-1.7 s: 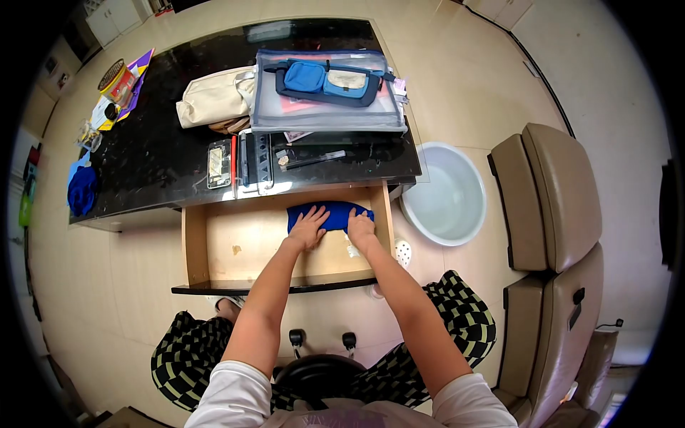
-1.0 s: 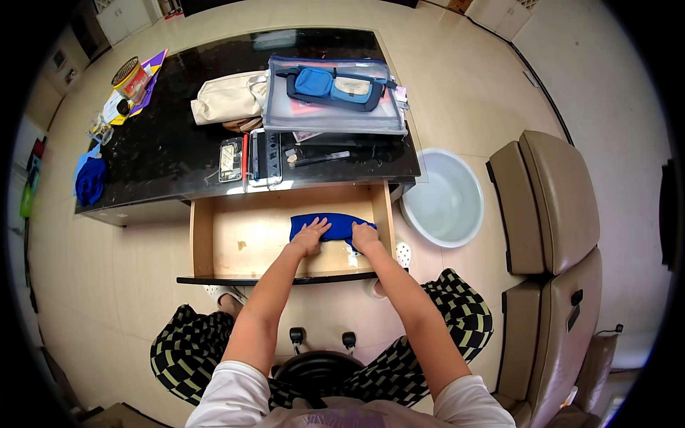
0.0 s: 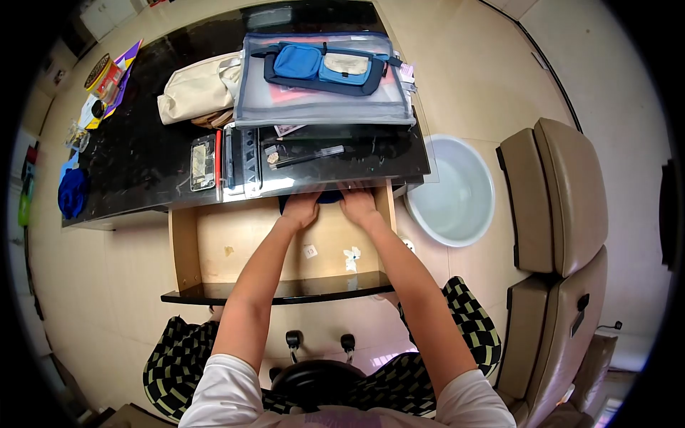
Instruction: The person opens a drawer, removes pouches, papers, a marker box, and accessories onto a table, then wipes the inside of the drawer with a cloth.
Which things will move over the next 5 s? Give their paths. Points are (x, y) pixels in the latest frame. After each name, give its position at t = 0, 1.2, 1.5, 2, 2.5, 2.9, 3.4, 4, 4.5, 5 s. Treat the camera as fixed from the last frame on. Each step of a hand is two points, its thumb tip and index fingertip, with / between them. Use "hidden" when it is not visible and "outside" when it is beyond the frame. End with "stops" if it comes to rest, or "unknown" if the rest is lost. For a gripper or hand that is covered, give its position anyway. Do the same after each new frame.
blue cleaning cloth: (327, 198) (329, 215) (330, 225) (333, 239) (335, 240) (330, 242) (322, 244) (295, 249) (265, 257) (265, 256)
white paper scrap: (351, 258) (351, 258) (351, 258) (351, 258) (351, 258) (351, 258) (331, 272) hidden hidden (268, 278)
left hand: (317, 204)/(322, 184) (320, 230)/(333, 211) (320, 241)/(337, 223) (322, 255)/(340, 238) (321, 258)/(343, 242) (321, 253)/(341, 247) (316, 256)/(334, 253) (284, 260)/(306, 255) (255, 263)/(274, 261) (262, 262)/(275, 257)
right hand: (343, 200)/(340, 180) (353, 234)/(346, 209) (355, 246)/(349, 220) (356, 261)/(349, 234) (353, 257)/(351, 232) (349, 264)/(352, 244) (343, 272)/(345, 254) (314, 276)/(312, 262) (281, 280)/(280, 269) (282, 274)/(284, 262)

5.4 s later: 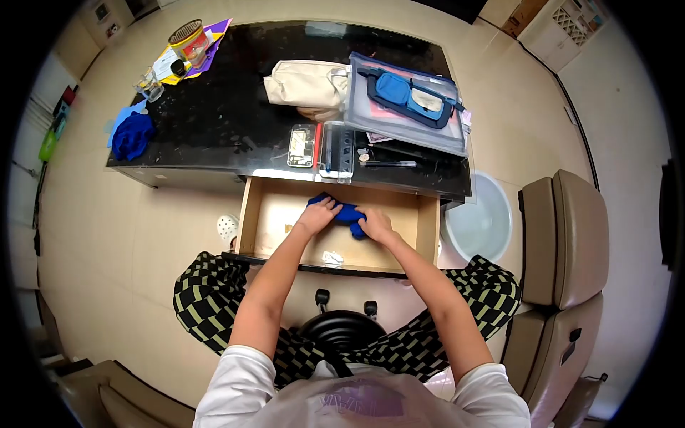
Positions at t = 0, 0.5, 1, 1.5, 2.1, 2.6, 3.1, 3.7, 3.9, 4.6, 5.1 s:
blue cleaning cloth: (345, 214) (343, 211) (341, 207) (340, 205) (337, 217) (335, 226) (330, 226) (300, 190) stops
left hand: (329, 215)/(340, 204) (331, 183)/(330, 172) (327, 194)/(330, 181) (322, 213)/(336, 198) (319, 228)/(336, 214) (317, 236)/(335, 224) (327, 227)/(325, 220) (293, 190)/(294, 185) (285, 186)/(285, 187) (282, 179)/(282, 166) (282, 181)/(283, 169)
right hand: (362, 219)/(358, 209) (358, 191)/(359, 185) (353, 190)/(352, 179) (358, 211)/(349, 195) (356, 230)/(347, 213) (354, 239)/(345, 223) (352, 239)/(341, 227) (319, 194)/(310, 183) (310, 188)/(304, 176) (302, 181)/(298, 170) (304, 183)/(299, 172)

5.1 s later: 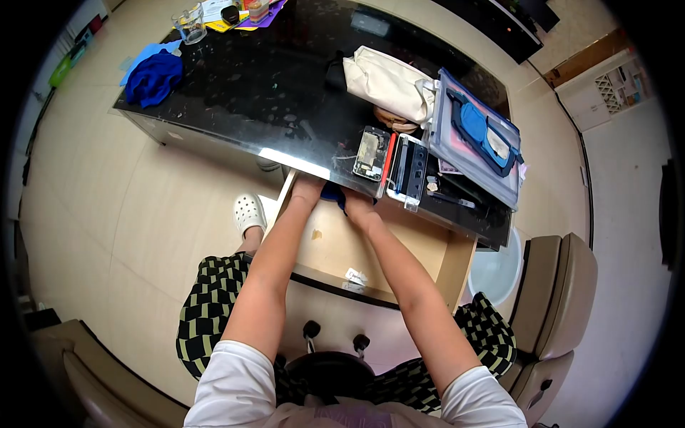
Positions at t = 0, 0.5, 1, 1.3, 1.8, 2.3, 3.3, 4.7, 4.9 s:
blue cleaning cloth: (333, 196) (331, 207) (328, 223) (328, 230) (330, 237) (331, 205) (317, 228) (365, 244) (373, 247)
left hand: (320, 182)/(324, 167) (314, 202)/(322, 193) (307, 221)/(317, 211) (310, 227)/(313, 222) (307, 234)/(317, 230) (307, 208)/(315, 203) (290, 242)/(294, 234) (336, 273)/(341, 263) (348, 278)/(351, 265)
right hand: (345, 192)/(342, 177) (346, 220)/(339, 203) (348, 240)/(335, 220) (350, 246)/(334, 227) (354, 250)/(341, 238) (354, 212)/(342, 196) (338, 235)/(316, 225) (379, 250)/(362, 252) (388, 254)/(371, 255)

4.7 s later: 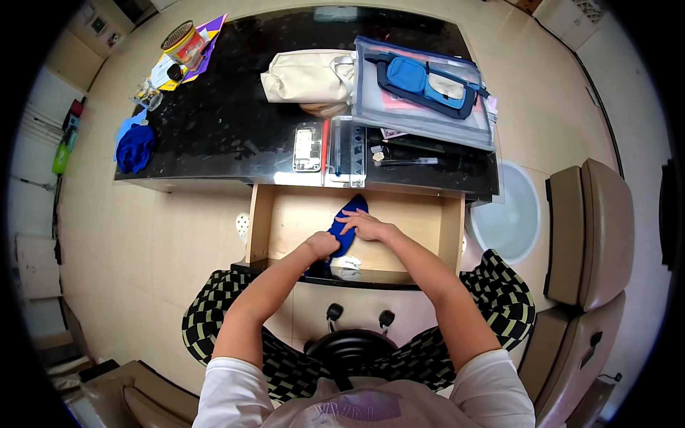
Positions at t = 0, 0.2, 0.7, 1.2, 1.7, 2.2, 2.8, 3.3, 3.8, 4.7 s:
blue cleaning cloth: (345, 228) (353, 229) (370, 233) (366, 236) (378, 197) (382, 201) (375, 224) (370, 240) (363, 255) (361, 265)
left hand: (325, 260)/(327, 250) (336, 263)/(338, 250) (350, 258)/(355, 250) (342, 246)/(348, 242) (356, 200)/(361, 194) (363, 197)/(369, 187) (349, 227)/(365, 218) (344, 242)/(359, 235) (338, 253)/(356, 249) (342, 263)/(354, 261)
right hand: (359, 230)/(343, 235) (369, 231)/(353, 237) (385, 237)/(369, 240) (385, 236)/(371, 230) (393, 184)/(391, 171) (402, 199)/(390, 183) (397, 235)/(387, 220) (391, 255)/(382, 241) (385, 263)/(373, 255) (376, 264)/(364, 263)

